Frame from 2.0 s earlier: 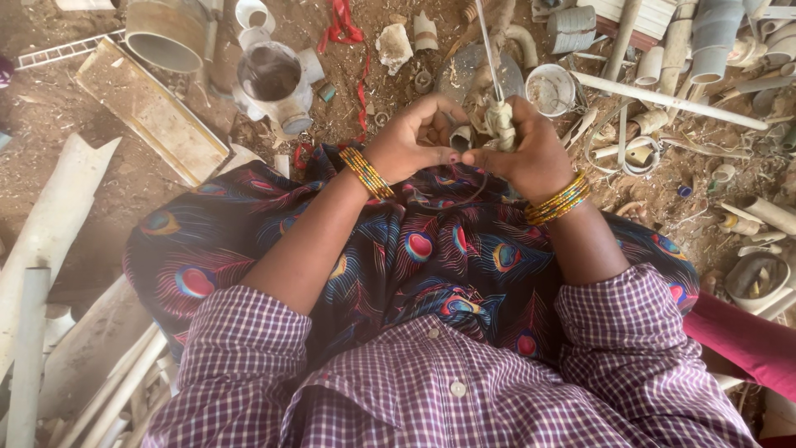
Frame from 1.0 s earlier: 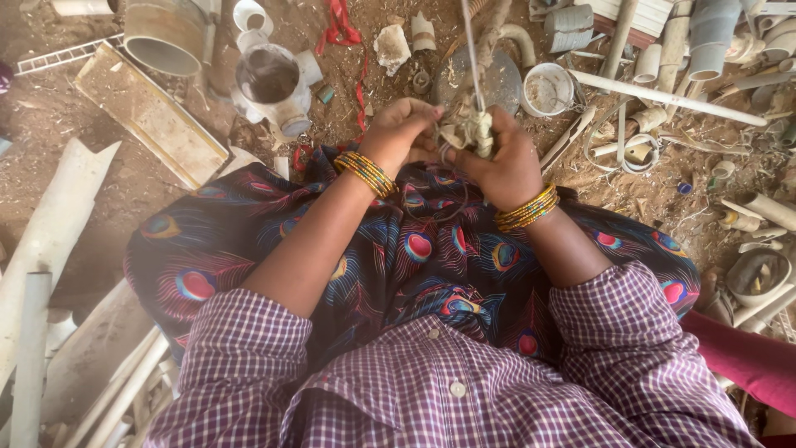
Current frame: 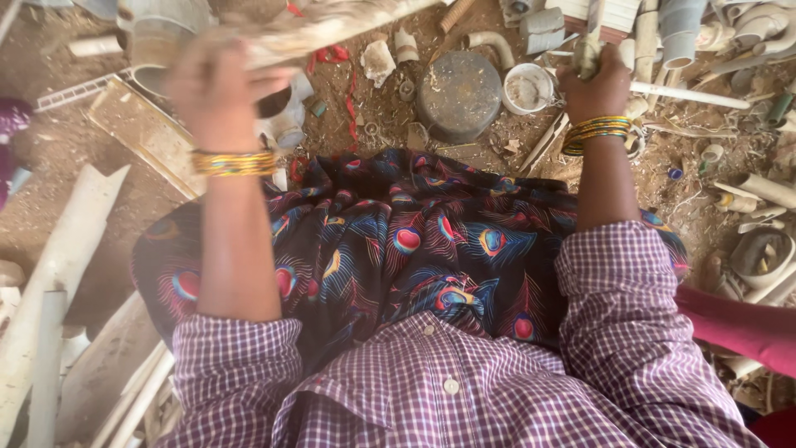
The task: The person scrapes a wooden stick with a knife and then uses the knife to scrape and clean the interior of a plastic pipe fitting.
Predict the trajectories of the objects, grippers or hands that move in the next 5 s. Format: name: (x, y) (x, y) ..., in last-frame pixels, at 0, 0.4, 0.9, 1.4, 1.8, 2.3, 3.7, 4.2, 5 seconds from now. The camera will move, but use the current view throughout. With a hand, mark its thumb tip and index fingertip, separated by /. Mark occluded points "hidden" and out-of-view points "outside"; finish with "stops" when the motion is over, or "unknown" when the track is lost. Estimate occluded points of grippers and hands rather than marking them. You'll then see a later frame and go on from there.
long dirt-crusted plastic pipe: (333, 25) (326, 90) (329, 110) (389, 53) (379, 47) (347, 70) (350, 83) (352, 85) (339, 84)
knife with wrapped handle: (592, 32) (574, 79) (515, 108) (463, 97) (408, 92) (375, 110) (393, 109) (389, 115) (425, 94)
left hand: (234, 43)/(246, 34) (133, 68)/(170, 91) (181, 79)/(179, 60) (359, 46)/(335, 20) (353, 55)/(283, 8) (312, 78)/(300, 55) (302, 97)/(297, 70) (307, 100)/(298, 71) (277, 96)/(274, 85)
right hand: (567, 72)/(584, 73) (554, 98)/(554, 104) (510, 144)/(508, 134) (460, 134)/(467, 128) (418, 148)/(429, 101) (408, 168)/(405, 119) (418, 154)/(410, 116) (423, 155)/(412, 116) (430, 140)/(426, 113)

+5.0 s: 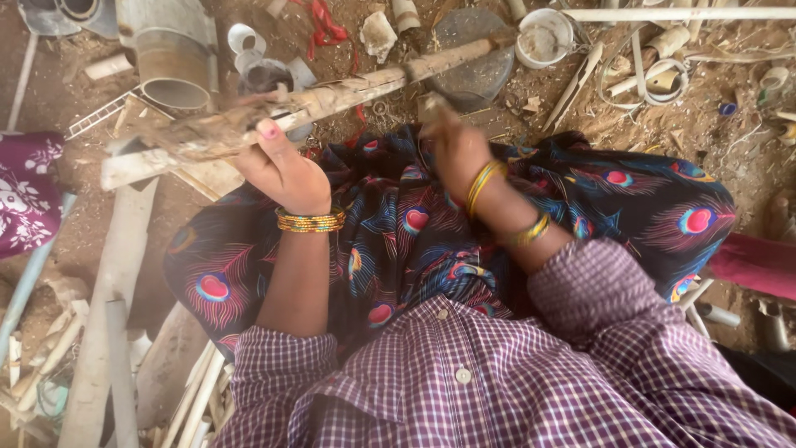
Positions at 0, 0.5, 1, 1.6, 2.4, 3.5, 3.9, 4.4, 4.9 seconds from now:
long dirt-crusted plastic pipe: (326, 101) (310, 107) (302, 98) (302, 112) (295, 122) (278, 114) (276, 113) (269, 119) (270, 117)
knife with wrapped handle: (424, 87) (403, 106) (426, 88) (418, 96) (422, 96) (424, 93) (426, 96) (429, 94) (421, 95)
left hand: (263, 127)/(262, 112) (253, 114)/(234, 106) (362, 100)/(341, 93) (353, 109)/(344, 86) (363, 105)/(342, 99) (348, 99)/(330, 101) (346, 97)/(334, 96) (343, 97)/(330, 95) (333, 99)/(315, 89)
right hand: (435, 136)/(428, 108) (430, 137)/(424, 100) (440, 134)/(438, 105) (438, 131)/(434, 103) (444, 146)/(442, 129) (434, 138)/(444, 125) (432, 148)/(433, 137) (435, 132)/(445, 117) (431, 132)/(440, 109)

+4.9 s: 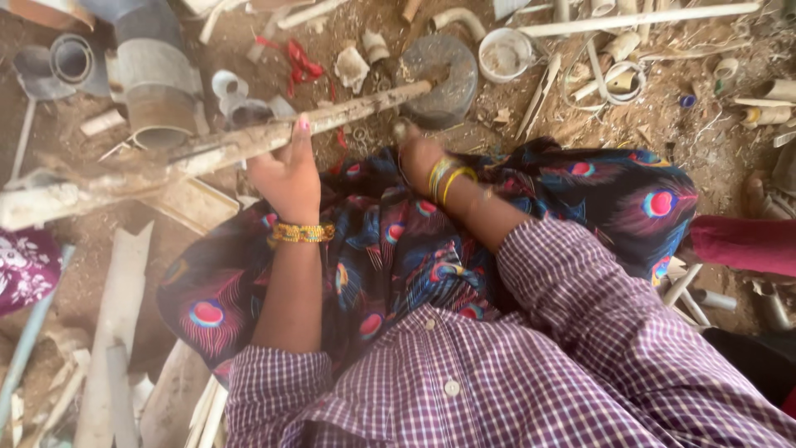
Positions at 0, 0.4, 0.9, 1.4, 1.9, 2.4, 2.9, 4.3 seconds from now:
long dirt-crusted plastic pipe: (243, 144) (246, 149) (244, 154) (247, 157) (250, 155) (255, 154) (269, 153) (274, 163)
knife with wrapped handle: (393, 115) (394, 114) (387, 128) (382, 123) (356, 145) (389, 117) (373, 134) (393, 116)
left hand: (301, 122)/(284, 115) (306, 128)/(289, 121) (302, 133)/(281, 126) (311, 124)/(297, 131) (311, 130)/(292, 128) (308, 133)/(282, 124) (320, 138)/(296, 125) (321, 155)/(306, 137)
right hand: (406, 148)/(412, 126) (415, 159)/(423, 136) (406, 173)/(404, 155) (400, 157)/(404, 147) (381, 175)/(384, 157) (402, 163)/(402, 151) (402, 163)/(405, 147) (406, 155)/(412, 147)

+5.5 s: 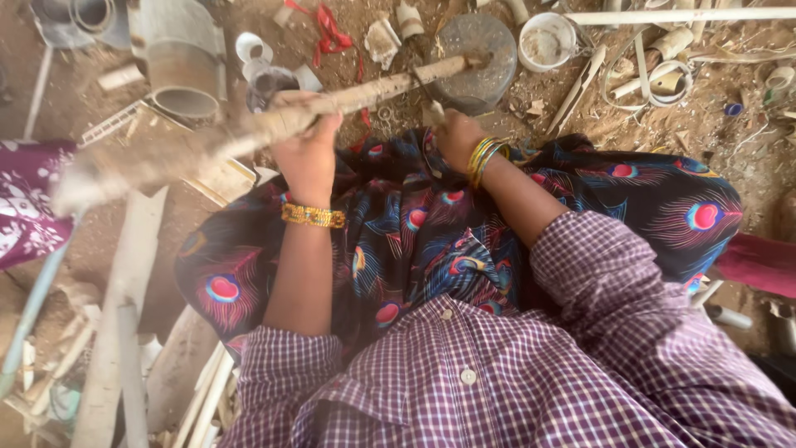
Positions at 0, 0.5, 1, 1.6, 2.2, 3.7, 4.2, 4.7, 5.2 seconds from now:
long dirt-crusted plastic pipe: (286, 121) (268, 117) (279, 120) (282, 129) (335, 170) (293, 131) (282, 138) (291, 154) (279, 151)
knife with wrapped handle: (427, 95) (385, 123) (409, 97) (400, 110) (436, 70) (416, 88) (396, 118) (411, 99) (424, 109)
left hand: (339, 108)/(322, 98) (355, 103)/(344, 92) (359, 108)/(348, 88) (358, 112)/(350, 91) (400, 127)/(394, 99) (366, 111)/(352, 97) (363, 113)/(349, 96) (376, 118)/(363, 93) (382, 117)/(372, 98)
right hand: (433, 125)/(441, 125) (407, 153)/(410, 146) (412, 135)/(417, 134) (416, 143)/(424, 121) (415, 104)/(417, 94) (413, 122)/(418, 133) (414, 134)/(423, 135) (420, 132)/(430, 135) (442, 155)/(446, 142)

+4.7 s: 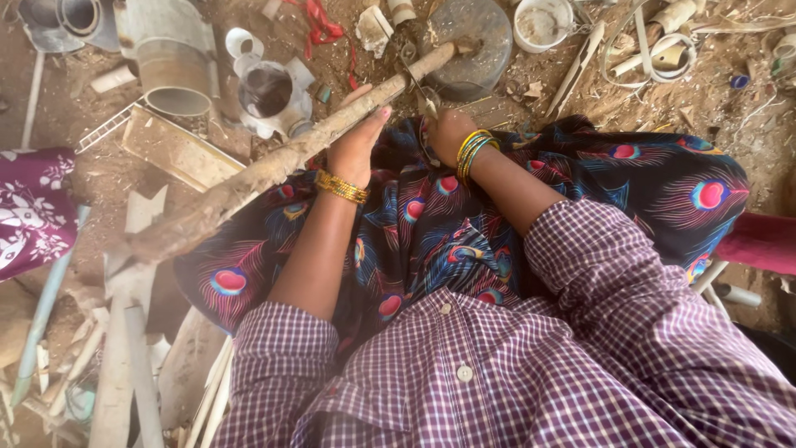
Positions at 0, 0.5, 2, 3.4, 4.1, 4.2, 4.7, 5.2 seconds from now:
long dirt-crusted plastic pipe: (298, 149) (287, 146) (308, 161) (305, 123) (272, 130) (273, 128) (273, 114) (274, 113)
knife with wrapped handle: (419, 92) (432, 102) (426, 108) (416, 88) (560, 16) (563, 13) (564, 8) (569, 7)
left hand: (382, 112)/(370, 87) (388, 111)/(379, 92) (412, 99)/(397, 82) (386, 91)/(387, 91) (376, 93)/(372, 89) (377, 92)/(372, 89) (375, 87)/(371, 81) (365, 83)/(368, 85)
right hand: (428, 126)/(438, 129) (450, 149)/(454, 135) (439, 123)/(446, 122) (432, 133)/(442, 119) (520, 50)/(550, 34) (514, 48)/(540, 38) (516, 39)/(525, 50) (522, 36)/(528, 41)

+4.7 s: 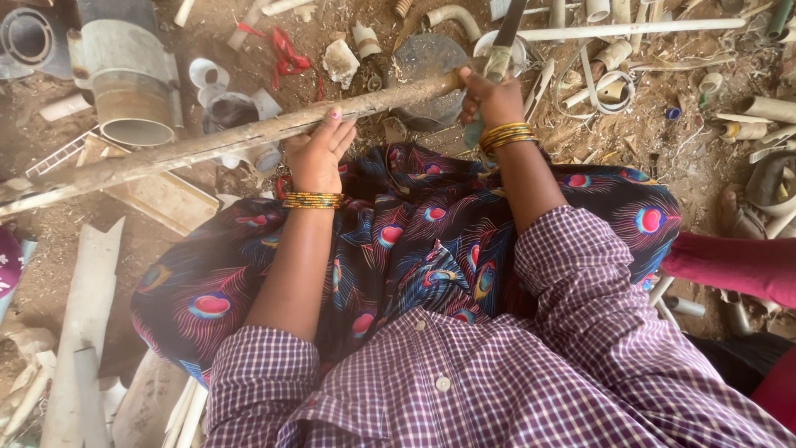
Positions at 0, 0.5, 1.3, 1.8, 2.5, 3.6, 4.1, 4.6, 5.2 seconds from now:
long dirt-crusted plastic pipe: (230, 139) (231, 138) (225, 152) (244, 146) (365, 111) (403, 124) (402, 120) (391, 130) (391, 136)
knife with wrapped handle: (504, 44) (508, 43) (449, 86) (433, 71) (424, 87) stops
left hand: (333, 112)/(330, 107) (323, 109)/(327, 111) (321, 105)/(324, 110) (334, 111)/(335, 117) (349, 103)/(364, 113) (430, 136)/(425, 97) (421, 130)/(414, 97) (424, 133)/(413, 101) (428, 137)/(411, 104)
right hand: (463, 70)/(473, 80) (468, 67)/(475, 72) (462, 120)/(468, 100) (443, 116)/(457, 102) (525, 84)/(520, 47) (559, 41)/(553, 48) (546, 36)/(532, 35) (525, 48)/(526, 57) (509, 60)/(511, 71)

